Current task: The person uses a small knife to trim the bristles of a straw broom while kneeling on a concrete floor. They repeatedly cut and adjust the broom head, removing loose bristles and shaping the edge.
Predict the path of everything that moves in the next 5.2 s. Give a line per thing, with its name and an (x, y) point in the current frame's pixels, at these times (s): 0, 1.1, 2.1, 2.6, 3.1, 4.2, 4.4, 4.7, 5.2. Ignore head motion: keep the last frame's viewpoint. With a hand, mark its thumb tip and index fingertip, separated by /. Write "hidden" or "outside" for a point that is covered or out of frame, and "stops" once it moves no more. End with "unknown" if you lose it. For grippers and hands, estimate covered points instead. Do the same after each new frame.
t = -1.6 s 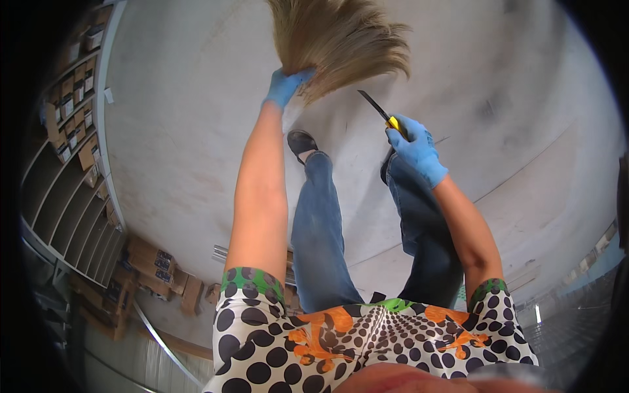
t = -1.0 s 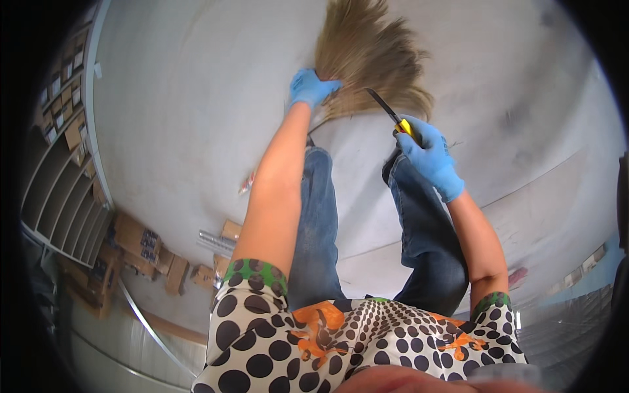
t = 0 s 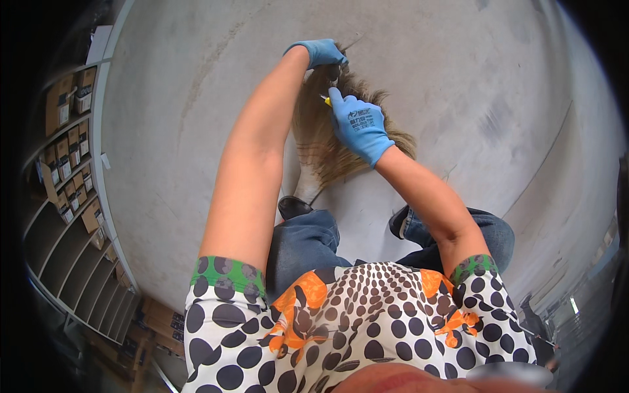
yellow and black utility knife: (327, 100) (332, 72) (339, 75) (346, 76) (349, 78) (357, 84) (370, 86) (352, 84) (339, 80)
left hand: (346, 64)/(341, 64) (328, 53)/(330, 52) (338, 52)/(343, 54) (337, 51)/(342, 54) (331, 50)/(337, 55) (336, 55)/(342, 58) (340, 51)/(346, 55) (327, 51)/(333, 56) (328, 54)/(337, 57)
right hand: (339, 111)/(335, 95) (321, 81)/(321, 82) (335, 83)/(330, 74) (345, 83)/(339, 73) (350, 84)/(338, 72) (360, 91)/(346, 76) (376, 92)/(359, 76) (356, 89)/(340, 79) (341, 85)/(328, 70)

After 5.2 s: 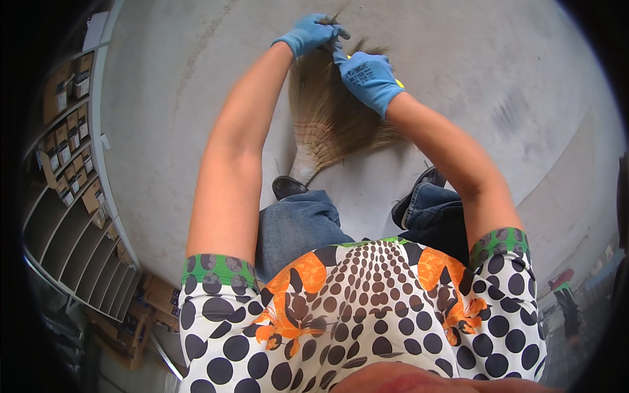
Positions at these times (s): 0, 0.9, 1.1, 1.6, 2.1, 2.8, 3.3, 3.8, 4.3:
yellow and black utility knife: (349, 57) (327, 59) (337, 50) (364, 60) (373, 59) (351, 53) (405, 58) (327, 62) (328, 48)
left hand: (339, 29)/(349, 33) (323, 37)/(327, 38) (335, 36)/(333, 35) (338, 42)/(337, 39) (319, 36)/(317, 36) (331, 29)/(328, 23) (312, 19)/(308, 22) (317, 22)/(309, 24) (317, 25)/(309, 28)
right hand: (351, 63)/(338, 46) (332, 69)/(317, 55) (339, 57)/(326, 43) (365, 68)/(356, 54) (377, 71)/(356, 54) (352, 62)/(346, 54) (410, 65)/(396, 50) (332, 68)/(318, 56) (328, 55)/(318, 46)

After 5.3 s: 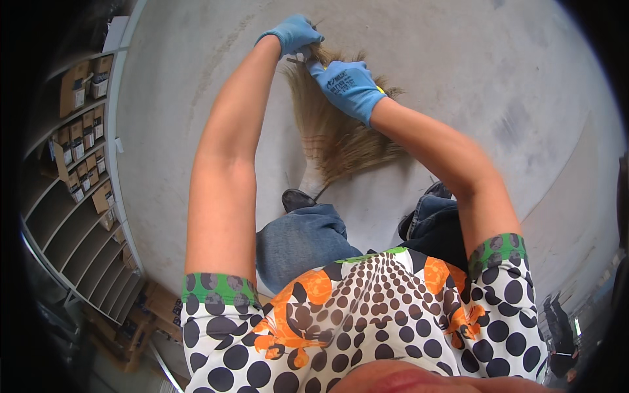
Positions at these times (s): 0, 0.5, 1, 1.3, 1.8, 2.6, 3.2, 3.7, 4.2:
yellow and black utility knife: (325, 67) (368, 72) (331, 77) (346, 69) (422, 79) (355, 69) (402, 54) (374, 80) (339, 79)
thick tuft of straw bristles: hidden hidden hidden hidden (284, 47) (326, 52) (331, 35) (336, 22) (336, 22)
left hand: (322, 38)/(313, 39) (325, 44)/(318, 47) (317, 39)/(310, 41) (322, 47)/(316, 49) (280, 43)/(277, 49) (320, 40)/(313, 46) outside (278, 14)/(280, 10) (332, 47)/(328, 38)
right hand: (326, 76)/(317, 65) (371, 79)/(359, 68) (337, 83)/(322, 72) (345, 76)/(339, 70) (422, 82)/(408, 66) (354, 76)/(349, 68) (409, 68)/(391, 43) (380, 94)/(355, 71) (346, 89)/(329, 73)

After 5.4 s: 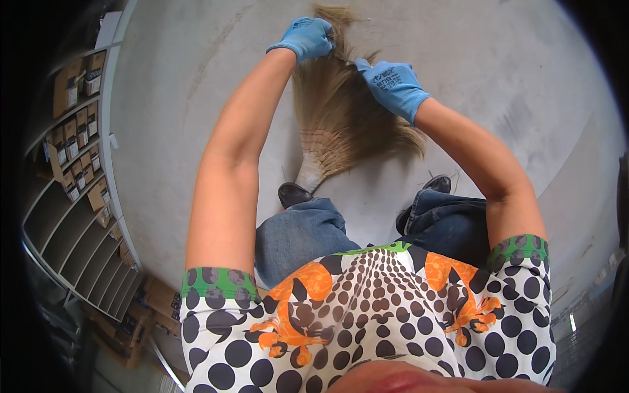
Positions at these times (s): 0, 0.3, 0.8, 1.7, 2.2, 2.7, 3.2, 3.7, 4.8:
yellow and black utility knife: (370, 66) (384, 71) (372, 62) (345, 73) (324, 53) (345, 56) (337, 52) (405, 49) (370, 66)
left hand: (330, 43)/(327, 38) (317, 38)/(315, 37) (324, 30)/(322, 23) (303, 45)/(299, 46) (310, 43)/(307, 39) (325, 43)/(322, 40) (322, 43)/(320, 38) (302, 28)/(295, 17) (334, 41)/(333, 37)
right hand: (373, 74)/(364, 62) (390, 83)/(372, 67) (370, 69)/(363, 61) (358, 88)/(330, 66) (329, 61)/(313, 48) (344, 63)/(341, 56) (338, 58)/(332, 52) (407, 64)/(389, 41) (371, 72)/(363, 60)

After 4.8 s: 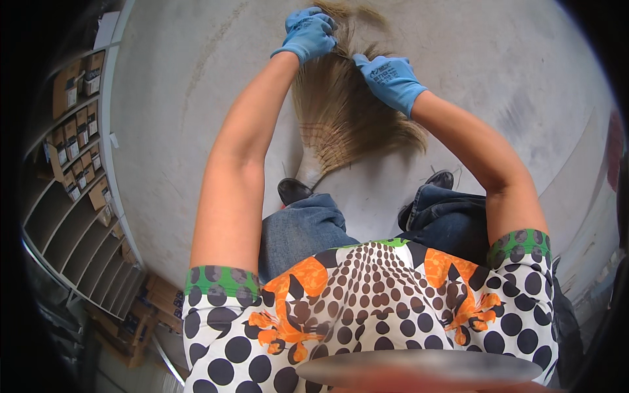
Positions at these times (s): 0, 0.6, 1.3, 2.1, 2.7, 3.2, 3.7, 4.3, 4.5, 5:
yellow and black utility knife: (369, 62) (347, 55) (406, 71) (318, 70) (370, 60) (395, 49) (363, 68) (371, 60) (352, 47) (394, 46)
left hand: (332, 37)/(331, 34) (338, 43)/(333, 40) (302, 22)/(298, 20) (318, 34)/(316, 26) (338, 34)/(335, 28) (303, 9)/(294, 5) (331, 36)/(326, 29) (340, 37)/(337, 35) (343, 36)/(341, 32) outside
right hand: (370, 68)/(361, 56) (350, 65)/(338, 53) (410, 85)/(394, 62) (323, 81)/(314, 69) (374, 70)/(367, 57) (398, 64)/(385, 37) (367, 76)/(350, 60) (370, 68)/(360, 55) (350, 61)/(343, 52) (402, 58)/(386, 36)

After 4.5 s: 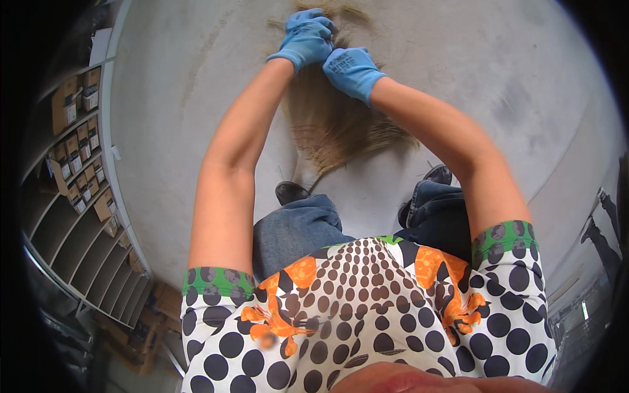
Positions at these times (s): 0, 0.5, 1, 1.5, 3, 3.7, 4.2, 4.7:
yellow and black utility knife: (336, 52) (377, 48) (347, 60) (339, 53) (338, 87) (324, 47) (318, 43) (358, 47)
left hand: (327, 42)/(324, 39) (282, 7)/(273, 2) (308, 44)/(302, 40) (308, 32)/(304, 28) (306, 46)/(305, 43) (307, 37)/(302, 32) (316, 37)/(312, 31) (308, 15)/(301, 13)
right hand: (335, 67)/(327, 58) (386, 59)/(368, 38) (353, 71)/(332, 52) (341, 60)/(337, 53) (351, 97)/(321, 78) (328, 58)/(314, 44) (325, 54)/(318, 45) (361, 58)/(347, 42)

